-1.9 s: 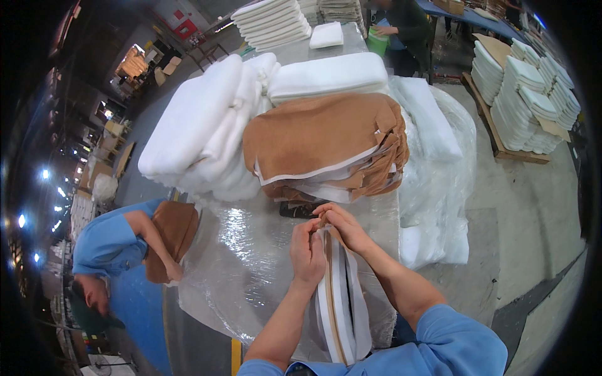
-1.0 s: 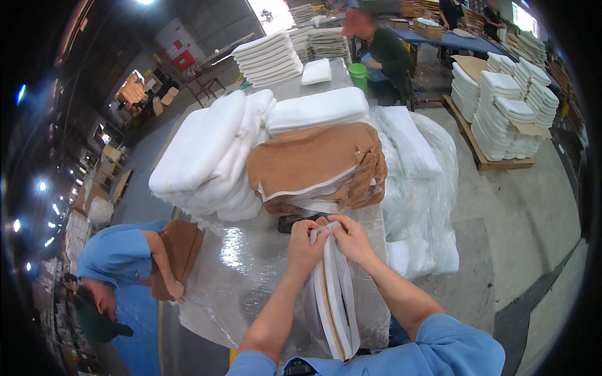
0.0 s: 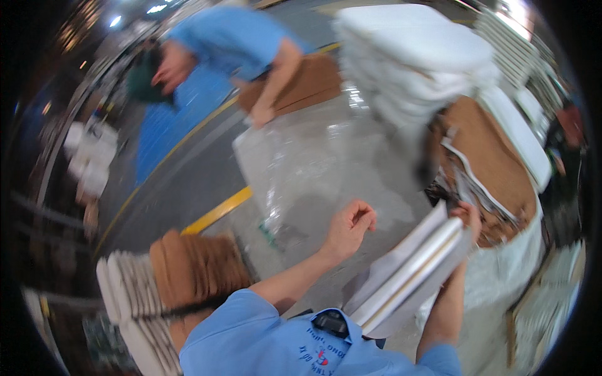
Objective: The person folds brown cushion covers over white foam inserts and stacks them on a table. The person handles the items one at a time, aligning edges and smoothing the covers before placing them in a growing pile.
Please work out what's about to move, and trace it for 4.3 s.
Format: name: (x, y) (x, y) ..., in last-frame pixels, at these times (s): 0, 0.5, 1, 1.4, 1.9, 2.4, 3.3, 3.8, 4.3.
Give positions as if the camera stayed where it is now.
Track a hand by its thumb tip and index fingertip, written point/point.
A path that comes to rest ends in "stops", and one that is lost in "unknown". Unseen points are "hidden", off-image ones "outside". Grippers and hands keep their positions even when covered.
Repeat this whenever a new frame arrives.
brown-covered foam cushion panel: (409, 274) (411, 270) (400, 268) (403, 269) (405, 269) (405, 268) (400, 267) (393, 264) (399, 274)
left hand: (365, 214)/(365, 216) (257, 223)/(254, 224) (254, 207)/(246, 196) (441, 221)/(455, 202) (448, 212)/(451, 208) (446, 211)/(452, 208) (423, 213)/(427, 211) (417, 208)/(418, 208) (336, 223)/(335, 215)
right hand: (471, 204)/(458, 201) (471, 198)/(459, 197) (465, 202)/(451, 199) (440, 227)/(454, 220) (442, 235)/(445, 235) (445, 230)/(448, 230) (416, 235)/(421, 242) (429, 196)/(422, 195) (454, 236)/(449, 234)

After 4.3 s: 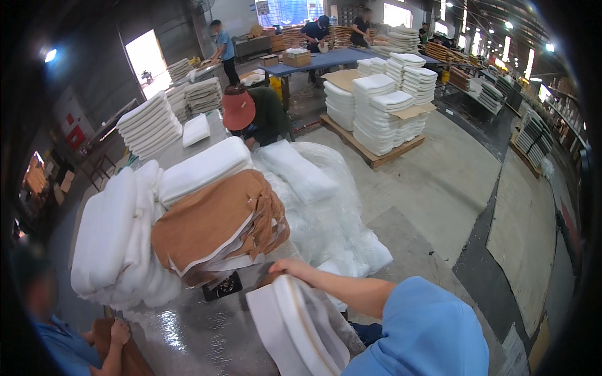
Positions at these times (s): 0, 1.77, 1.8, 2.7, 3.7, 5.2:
brown-covered foam cushion panel: (299, 327) (337, 373) (337, 371) (339, 362) (334, 367) (334, 363)
left hand: (244, 373)/(238, 370) (305, 372)/(296, 369) (309, 367)/(299, 365) (297, 359)/(297, 364) (282, 373)/(278, 374) outside
right hand: (271, 270)/(269, 274) (319, 333)/(312, 329) (319, 335)/(313, 331) (310, 333)/(314, 331) (309, 333)/(304, 330) (364, 296)/(360, 293)

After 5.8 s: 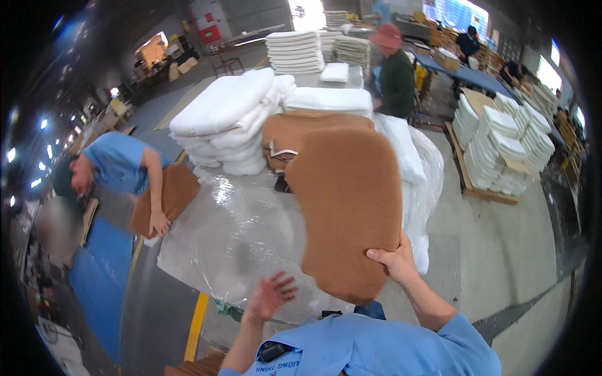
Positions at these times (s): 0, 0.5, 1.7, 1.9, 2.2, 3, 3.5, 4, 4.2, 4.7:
brown-covered foam cushion panel: (346, 214) (321, 294) (335, 304) (334, 307) (334, 305) (336, 303) (335, 293) stops
left hand: (259, 273)/(282, 268) (295, 279)/(300, 287) (308, 281)/(305, 291) (305, 282)/(302, 293) (305, 280)/(300, 291) (299, 289)/(294, 300) (321, 321)/(317, 305) (327, 327)/(321, 308) (330, 327)/(323, 309) (328, 321)/(324, 306)
right hand: (368, 252)/(376, 223) (349, 290)/(325, 282) (326, 264)/(331, 269) (325, 265)/(329, 269) (322, 264)/(327, 268) (335, 263)/(338, 262) (356, 297)/(349, 287) (357, 305)/(346, 290) (351, 302)/(342, 288) (344, 299)/(334, 285)

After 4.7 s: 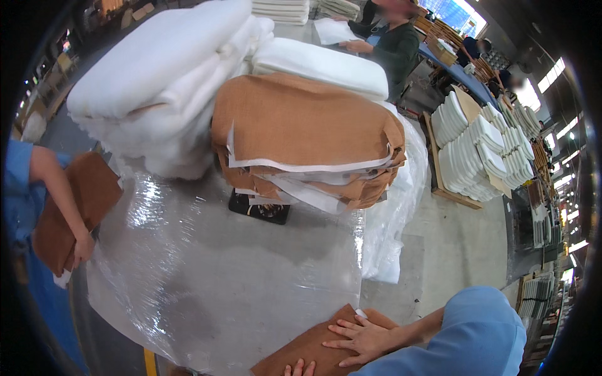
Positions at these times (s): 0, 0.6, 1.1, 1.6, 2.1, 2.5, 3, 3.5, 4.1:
brown-covered foam cushion panel: (322, 352) (321, 352) (322, 351) (323, 349) (327, 350) (328, 350) (310, 344) (288, 343) (259, 344)
left hand: outside/(310, 362) outside/(309, 360) (303, 371)/(288, 353) (268, 366)/(254, 362) outside outside (239, 354)/(207, 345) (145, 269)/(158, 261) (182, 258)/(204, 244)
right hand: (342, 365)/(324, 344) (341, 364)/(325, 343) (337, 353)/(325, 329) (354, 340)/(360, 307) (350, 336)/(362, 303) (348, 332)/(366, 295) (350, 307)/(362, 272) (374, 338)/(363, 322) (270, 330)/(258, 317)

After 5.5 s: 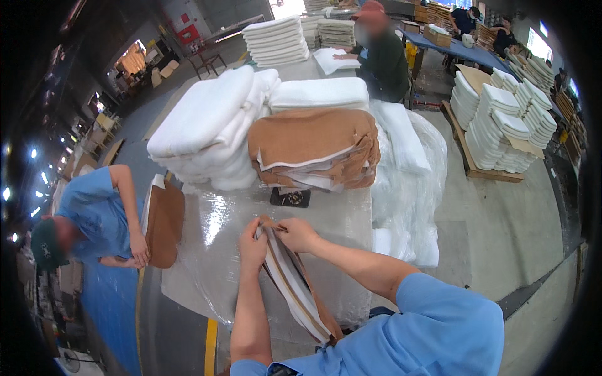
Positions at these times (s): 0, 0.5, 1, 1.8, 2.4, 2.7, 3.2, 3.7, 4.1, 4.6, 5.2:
left hand: (264, 232)/(260, 218) (262, 221)/(265, 215) (266, 218)/(272, 217) (268, 221)/(274, 217) (266, 222)/(271, 216) (265, 227)/(272, 223) (260, 236)/(268, 232) (257, 228)/(259, 216) (263, 228)/(269, 224) (254, 249)/(262, 246) (260, 231)/(256, 210)
right hand: (278, 231)/(278, 228) (269, 227)/(277, 229) (270, 234)/(283, 235) (269, 236)/(286, 235) (266, 236)/(284, 235) (271, 245)/(284, 242) (271, 255)/(283, 252) (261, 235)/(271, 232) (269, 243)/(276, 239) (262, 226)/(269, 217) (260, 228)/(268, 220)

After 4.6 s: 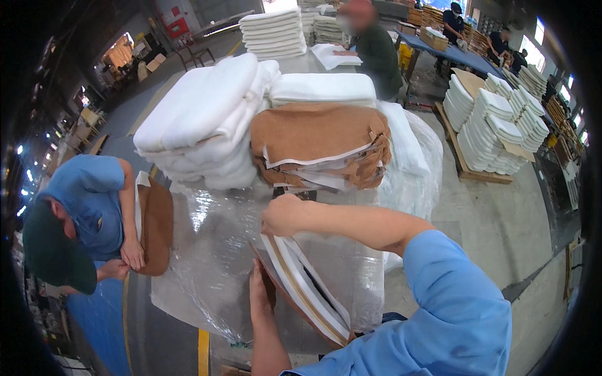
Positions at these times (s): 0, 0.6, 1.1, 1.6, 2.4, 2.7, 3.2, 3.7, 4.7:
brown-covered foam cushion panel: (301, 287) (305, 287) (308, 295) (316, 288) (287, 298) (304, 303) (305, 291) (305, 286) (330, 279)
left hand: (257, 258)/(264, 253) (265, 238)/(258, 214) (267, 228)/(272, 224) (271, 233)/(280, 234) (334, 358)/(314, 350) (296, 364)/(276, 355) (206, 255)/(215, 240) (234, 238)/(250, 230) (277, 225)/(284, 226)
right hand: (267, 233)/(273, 222) (265, 235)/(273, 226) (275, 244)/(282, 242) (283, 216)/(280, 222) (254, 233)/(259, 228) (316, 228)/(319, 231) (382, 312)/(376, 313) (323, 276)/(328, 283) (286, 221)/(278, 214)

